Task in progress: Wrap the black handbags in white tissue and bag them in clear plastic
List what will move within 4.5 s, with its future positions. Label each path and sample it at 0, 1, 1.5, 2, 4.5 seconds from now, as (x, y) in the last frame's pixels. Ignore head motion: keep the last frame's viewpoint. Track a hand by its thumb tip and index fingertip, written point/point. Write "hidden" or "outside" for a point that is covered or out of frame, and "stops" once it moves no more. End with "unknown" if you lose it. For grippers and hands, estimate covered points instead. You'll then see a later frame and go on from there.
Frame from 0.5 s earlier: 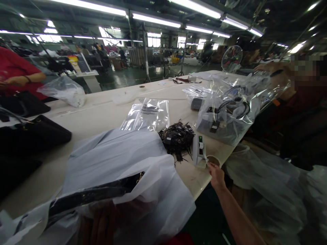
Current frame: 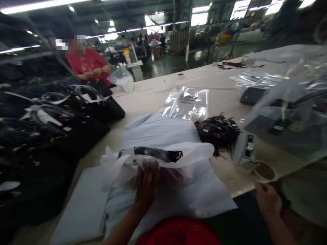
black handbag: (153, 167) (150, 164) (153, 162) (133, 178) (143, 154)
white tissue sheet: (166, 170) (138, 167) (142, 163) (149, 181) (147, 162)
left hand: (151, 182)/(158, 173) (148, 186)/(154, 175) (147, 185)/(153, 176) (136, 167)/(128, 150) unknown

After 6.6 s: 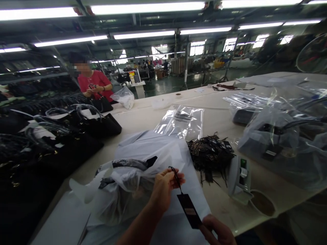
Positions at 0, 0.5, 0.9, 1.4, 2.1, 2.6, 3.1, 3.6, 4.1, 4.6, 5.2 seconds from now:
black handbag: (125, 178) (125, 178) (125, 178) (125, 178) (122, 186) (119, 187) stops
white tissue sheet: (128, 191) (128, 191) (128, 191) (139, 184) (131, 188) (127, 190) (125, 187) stops
black hang tag: (189, 210) (166, 216) (146, 229) (135, 236) hidden hidden hidden (128, 220) (114, 232) (121, 206) (119, 202)
left hand: (177, 172)/(178, 171) (160, 183)/(162, 184) (136, 207)/(139, 203) (122, 214)/(129, 200) (111, 190)/(119, 189) (108, 195)/(112, 197) (103, 197)/(103, 200) (115, 226)/(123, 220) (121, 224)/(127, 215) (108, 239)/(108, 235) outside/(118, 225)

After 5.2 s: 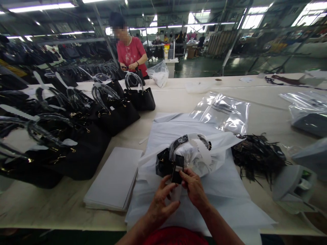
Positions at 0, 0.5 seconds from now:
left hand: (176, 203)/(178, 187) (180, 208)/(183, 189)

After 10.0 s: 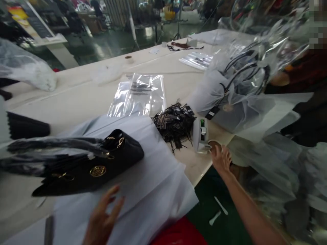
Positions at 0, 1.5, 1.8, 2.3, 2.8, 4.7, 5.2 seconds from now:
black handbag with gold emblem: (95, 167) (95, 167) (95, 167) (95, 167) (95, 167) (101, 223) (79, 234)
white tissue sheet: (128, 191) (135, 190) (131, 197) (95, 240) (101, 192) (112, 178) (115, 177)
left hand: (125, 206)/(124, 190) outside/(135, 222) outside/(129, 244) outside/(21, 244) (92, 166)/(90, 152) (113, 233)/(120, 209) unknown
right hand: (213, 151)/(213, 149) (156, 214)/(150, 215) (144, 221)/(146, 227) (95, 192)/(100, 189) (80, 158)/(89, 151) (115, 155)/(117, 154) (99, 148)/(106, 150)

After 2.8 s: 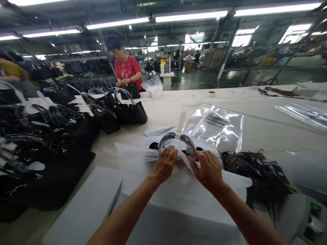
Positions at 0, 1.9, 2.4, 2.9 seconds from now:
black handbag with gold emblem: (176, 146) (171, 212) (174, 208) (180, 203)
white tissue sheet: (179, 187) (172, 179) (174, 179) (179, 163)
left hand: (174, 161)/(177, 151) (174, 231)/(183, 216) unknown
right hand: (187, 155)/(191, 153) (175, 160)/(176, 160) (175, 149)/(177, 153) (175, 143)/(178, 145)

